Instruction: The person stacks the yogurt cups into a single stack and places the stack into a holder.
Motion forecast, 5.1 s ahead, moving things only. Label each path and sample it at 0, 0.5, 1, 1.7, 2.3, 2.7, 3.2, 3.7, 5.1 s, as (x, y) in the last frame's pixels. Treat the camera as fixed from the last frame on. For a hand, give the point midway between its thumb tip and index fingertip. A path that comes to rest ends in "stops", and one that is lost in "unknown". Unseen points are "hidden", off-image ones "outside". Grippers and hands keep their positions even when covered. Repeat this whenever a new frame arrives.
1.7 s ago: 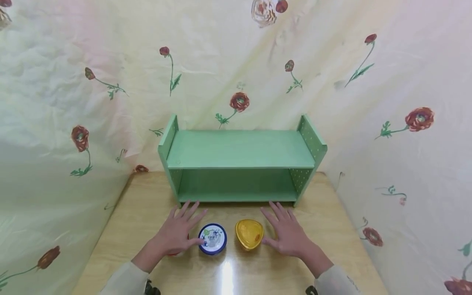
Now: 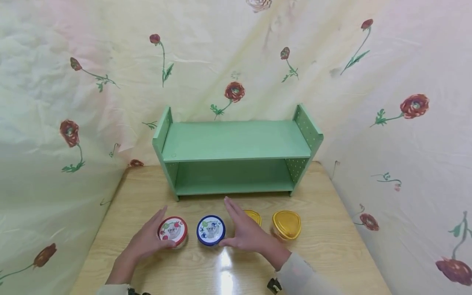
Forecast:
yogurt cup with round blue-rimmed lid: (211, 230) (211, 230) (211, 230) (211, 230) (210, 230) (210, 230) (211, 230) (211, 230) (204, 222)
right hand: (230, 221) (218, 228) (215, 229) (217, 231) (220, 229) (221, 230) (221, 230) (219, 231) (213, 221)

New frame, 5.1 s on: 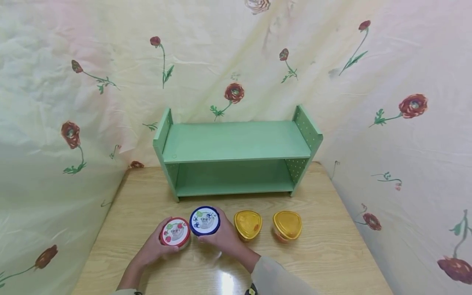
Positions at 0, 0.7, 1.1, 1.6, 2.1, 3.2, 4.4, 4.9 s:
yogurt cup with round blue-rimmed lid: (205, 222) (198, 217) (191, 216) (183, 216) (176, 220) (170, 224) stops
right hand: (213, 221) (206, 216) (198, 216) (189, 216) (181, 220) (176, 223) (177, 222) (193, 217)

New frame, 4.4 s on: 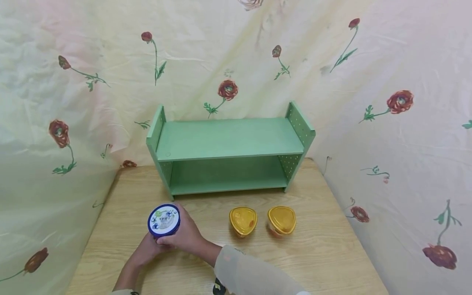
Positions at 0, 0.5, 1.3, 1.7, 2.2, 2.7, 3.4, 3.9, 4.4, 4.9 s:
right hand: (173, 220) (188, 215) (225, 210) (247, 206) (250, 211) (252, 214) (252, 217) stops

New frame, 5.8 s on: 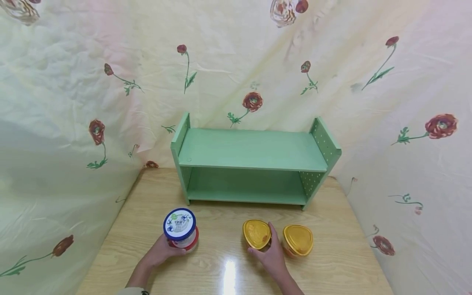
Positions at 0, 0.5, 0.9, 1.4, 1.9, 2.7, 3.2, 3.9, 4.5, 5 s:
yogurt cup with triangular yellow lid: (257, 234) (257, 234) (255, 233) (254, 230) (251, 227) (248, 224) (242, 221) (228, 216) (214, 211) (207, 208)
right hand: (267, 235) (267, 234) (266, 234) (264, 231) (261, 228) (257, 223) (252, 222) (238, 216) (223, 211) (216, 208)

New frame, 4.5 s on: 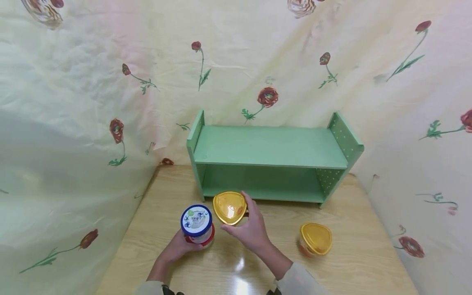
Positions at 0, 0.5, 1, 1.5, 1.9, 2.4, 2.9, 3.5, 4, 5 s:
yogurt cup with triangular yellow lid: (230, 208) (223, 206) (216, 205) (207, 206) (196, 206) (193, 207) stops
right hand: (239, 208) (233, 205) (226, 205) (216, 206) (205, 206) (202, 206) (199, 206) (198, 206) (198, 206) (205, 204)

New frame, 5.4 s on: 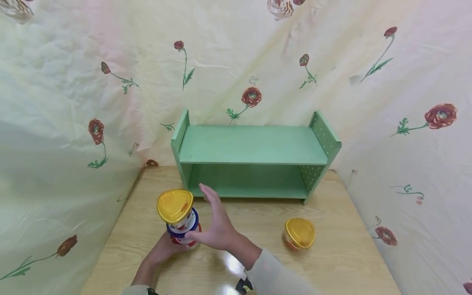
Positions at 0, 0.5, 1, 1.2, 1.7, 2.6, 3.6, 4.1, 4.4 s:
yogurt cup with triangular yellow lid: (299, 234) (299, 234) (299, 234) (299, 234) (299, 234) (300, 234) (298, 228) (297, 222) (291, 218)
right hand: (200, 210) (234, 220) (263, 226) (272, 229) (297, 227) (310, 231) (307, 227) (306, 218) (300, 214)

